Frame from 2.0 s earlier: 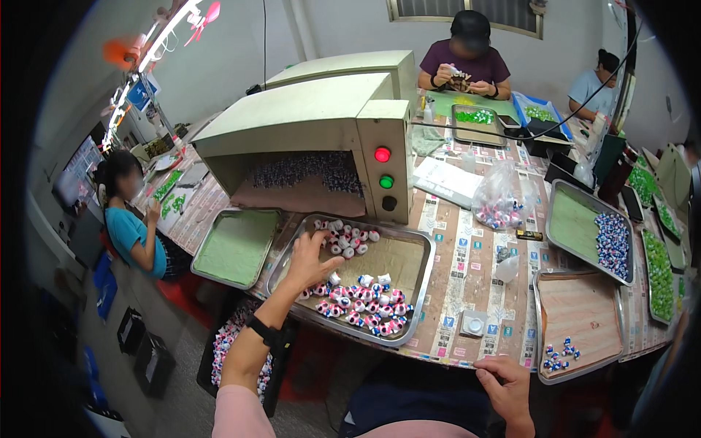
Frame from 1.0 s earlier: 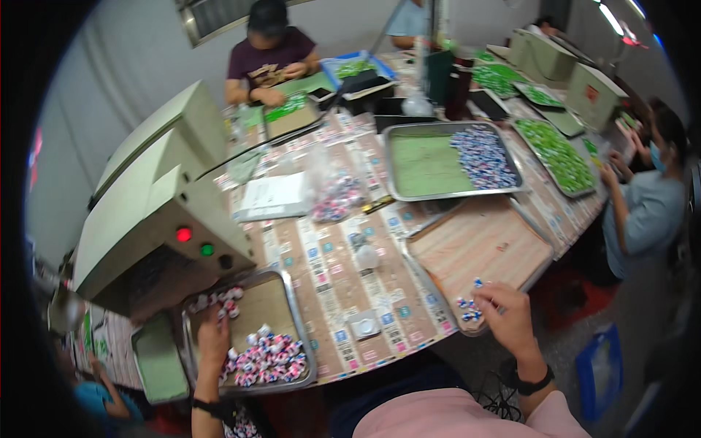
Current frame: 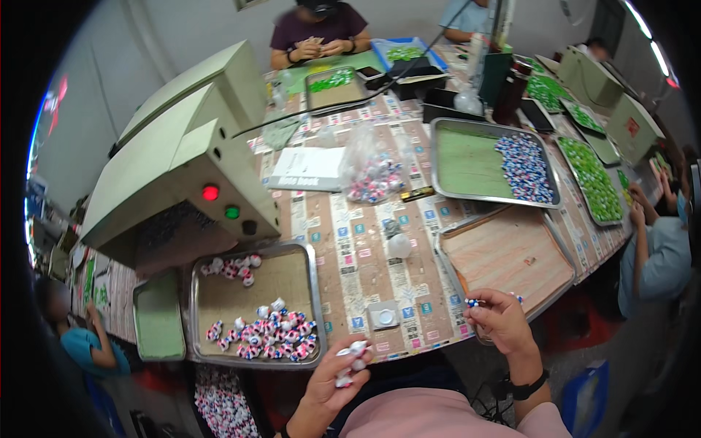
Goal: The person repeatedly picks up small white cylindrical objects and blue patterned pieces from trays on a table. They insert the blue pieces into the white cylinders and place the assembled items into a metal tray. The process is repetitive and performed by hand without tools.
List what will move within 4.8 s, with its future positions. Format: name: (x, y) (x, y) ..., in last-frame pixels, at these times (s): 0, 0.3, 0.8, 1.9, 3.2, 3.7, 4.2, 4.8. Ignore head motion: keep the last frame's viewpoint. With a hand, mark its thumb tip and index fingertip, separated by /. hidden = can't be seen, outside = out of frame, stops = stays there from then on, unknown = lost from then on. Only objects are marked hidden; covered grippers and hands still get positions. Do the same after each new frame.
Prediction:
handful of white and pink toy heads: (352, 362) (355, 365) (351, 372) (352, 364) (315, 369) (339, 371) (343, 371) (354, 368)
small blue patterned toy body: (472, 303) (424, 322) (398, 320) (373, 357) hidden hidden hidden hidden
small blue patterned toy body: hidden hidden hidden hidden (449, 319) (406, 316) (390, 314) (370, 351)
left hand: (351, 356)/(359, 338) (362, 355)/(370, 338) (351, 355)/(370, 343) (371, 358)/(369, 346) (310, 347)/(326, 343) (336, 348)/(359, 340) (344, 352)/(362, 342) (357, 356)/(367, 343)
right hand: (474, 309)/(469, 298) (429, 325)/(423, 313) (401, 320)/(396, 312) (380, 361)/(372, 349) (448, 326)/(447, 313) (409, 321)/(406, 311) (396, 315)/(391, 309) (374, 356)/(368, 344)

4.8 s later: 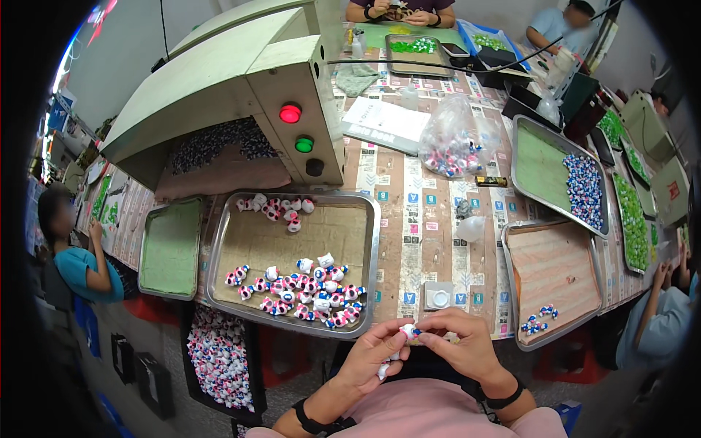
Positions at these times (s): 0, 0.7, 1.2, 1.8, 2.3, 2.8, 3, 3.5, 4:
handful of white and pink toy heads: (395, 347) (388, 349) (276, 301) (354, 341) (391, 348) (391, 347) (393, 344) (400, 338) (396, 345)
small blue patterned toy body: (416, 332) (405, 345) hidden hidden hidden hidden hidden hidden hidden
small blue patterned toy body: hidden hidden (533, 318) (524, 329) (465, 315) (443, 300) (443, 300) (422, 332) (415, 342)
left hand: (400, 334)/(410, 322) (392, 346)/(397, 337) (291, 300)/(283, 286) (348, 323)/(358, 314) (386, 327)/(406, 325) (392, 336)/(408, 323) (391, 335)/(405, 326) (404, 339)/(413, 325) (408, 346)/(413, 333)
right hand: (423, 338)/(420, 324) (413, 352)/(409, 340) (537, 316)/(540, 308) (533, 319)/(532, 314) (471, 318)/(468, 309) (447, 304)/(448, 296) (447, 305)/(447, 297) (429, 336)/(424, 322) (421, 347)/(416, 332)

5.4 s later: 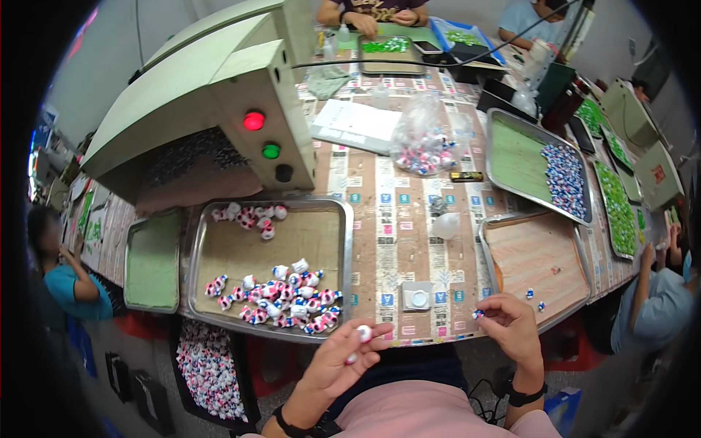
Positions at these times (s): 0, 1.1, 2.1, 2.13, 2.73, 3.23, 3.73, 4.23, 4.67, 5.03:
handful of white and pink toy heads: (359, 341) (388, 337) (387, 346) (388, 347) (255, 315) (247, 314) (365, 348) (364, 338) (380, 335) (386, 333)
small blue patterned toy body: (478, 314) (422, 304) (398, 348) (400, 349) hidden hidden hidden hidden hidden hidden
small blue patterned toy body: (530, 292) (530, 292) (530, 292) (530, 292) (527, 296) (493, 295) (435, 302) (421, 299) (420, 300) (403, 329)
left hand: (354, 332)/(370, 322) (379, 339)/(393, 326) (389, 347)/(396, 335) (388, 349)/(394, 336) (261, 310)/(260, 300) (260, 305)/(250, 287) (374, 357)/(373, 336) (368, 339)/(382, 326) (372, 335)/(385, 318) (379, 339)/(385, 320)
right hand: (480, 321)/(480, 308) (425, 307)/(426, 297) (404, 352)/(398, 338) (406, 353)/(399, 338) (529, 300)/(530, 289) (499, 297)/(490, 287) (440, 306)/(436, 295) (428, 302)/(425, 296) (428, 304)/(424, 296) (410, 334)/(405, 320)

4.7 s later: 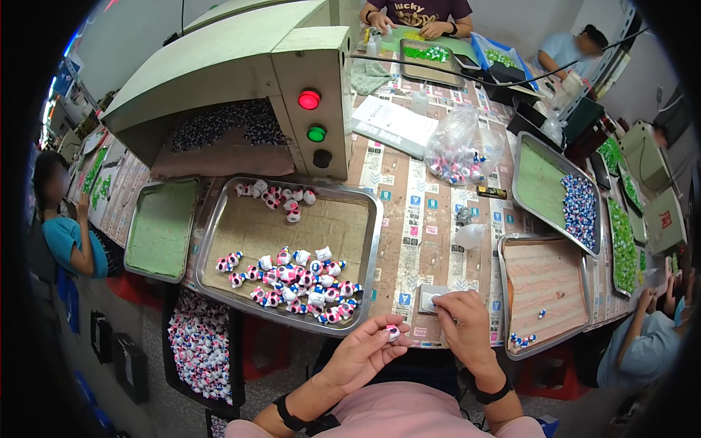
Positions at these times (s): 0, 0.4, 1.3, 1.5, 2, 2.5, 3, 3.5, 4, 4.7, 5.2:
translucent plastic glue bottle: (470, 235) (470, 235) (470, 235) (470, 235) (468, 242) (470, 262) (469, 315) (466, 325) (462, 321) (467, 319) (463, 250)
handful of white and pink toy heads: (392, 333) (398, 332) (371, 328) (308, 298) hidden hidden hidden hidden hidden hidden hidden
handful of white and pink toy heads: (253, 189) (253, 189) (253, 189) (253, 189) (253, 189) (253, 189) (270, 206) (275, 210) (272, 209) (279, 202) (236, 208)
small blue patterned toy body: (436, 303) (419, 329) (383, 329) (319, 297) hidden hidden hidden hidden hidden hidden hidden
left hand: (386, 332)/(399, 317) (392, 337)/(399, 319) (375, 336)/(376, 318) (319, 304)/(315, 289) (271, 272)/(265, 259) (278, 230)/(254, 174) (282, 220)/(274, 192) (279, 217)/(273, 195) (279, 218)/(272, 198) (275, 217)/(279, 200) (230, 192)/(233, 186)
right hand: (442, 308)/(439, 301) (424, 335)/(420, 321) (426, 321)/(426, 306) (472, 265)/(492, 241) (463, 240)/(467, 229) (463, 267)/(468, 251) (456, 329)/(469, 300) (453, 331)/(468, 312) (449, 326)/(464, 309) (452, 323)/(469, 306) (454, 260)/(464, 241)

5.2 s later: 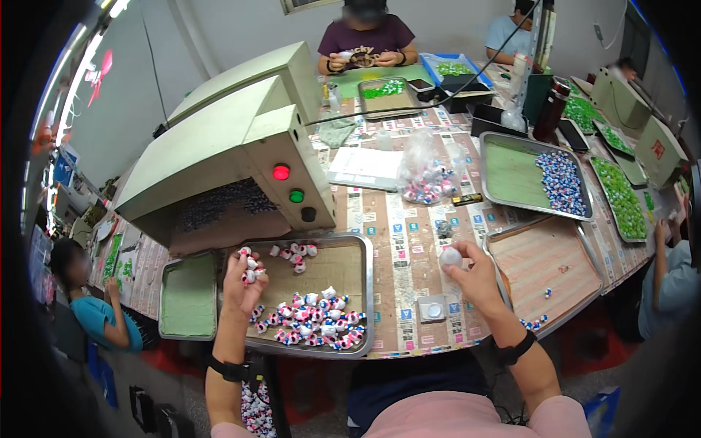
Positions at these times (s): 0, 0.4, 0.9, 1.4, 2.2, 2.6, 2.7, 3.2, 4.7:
handful of white and pink toy heads: (250, 266) (282, 315) (386, 354) (409, 356) (396, 357) (400, 348) (402, 348) (404, 352) (326, 341)
small blue patterned toy body: (548, 292) (548, 292) (549, 293) (502, 309) (437, 310) (428, 331) (425, 339) (422, 348) hidden
left hand: (244, 256)/(246, 250) (264, 304)/(272, 289) (357, 340)/(371, 330) (403, 349)/(412, 340) (403, 354)/(410, 344) (410, 353)/(412, 339) (411, 354)/(412, 340) (417, 359)/(415, 344) (306, 344)/(306, 315)
right hand: (446, 269)/(452, 251) (455, 270)/(460, 246) (550, 297)/(551, 285) (505, 315)/(503, 307) (443, 312)/(442, 306) (436, 336)/(433, 326) (433, 343)/(430, 333) (428, 353)/(425, 342) (539, 321)/(538, 314)

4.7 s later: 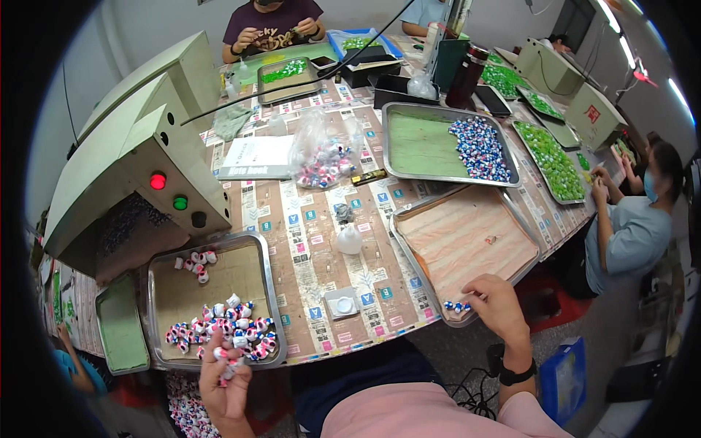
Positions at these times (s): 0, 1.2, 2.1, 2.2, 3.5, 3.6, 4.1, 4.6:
handful of white and pink toy heads: (228, 361) (323, 359) (330, 357) (331, 357) (195, 358) (192, 358) (252, 361) (317, 365)
small blue patterned toy body: (468, 298) (369, 306) (343, 331) (341, 336) hidden hidden hidden hidden
small blue patterned toy body: hidden hidden hidden hidden hidden hidden (473, 297) (429, 295)
left hand: (222, 362)/(216, 330) (314, 354)/(325, 339) (322, 356)/(333, 339) (322, 355)/(333, 339) (201, 346)/(191, 334) (197, 347)/(188, 337) (244, 363)/(243, 343) (305, 361)/(318, 351)
right hand: (469, 299)/(467, 292) (371, 311)/(366, 302) (352, 332)/(345, 322) (349, 337)/(343, 326) (409, 297)/(405, 287) (432, 286)/(429, 276) (472, 304)/(471, 293) (434, 294)/(426, 286)

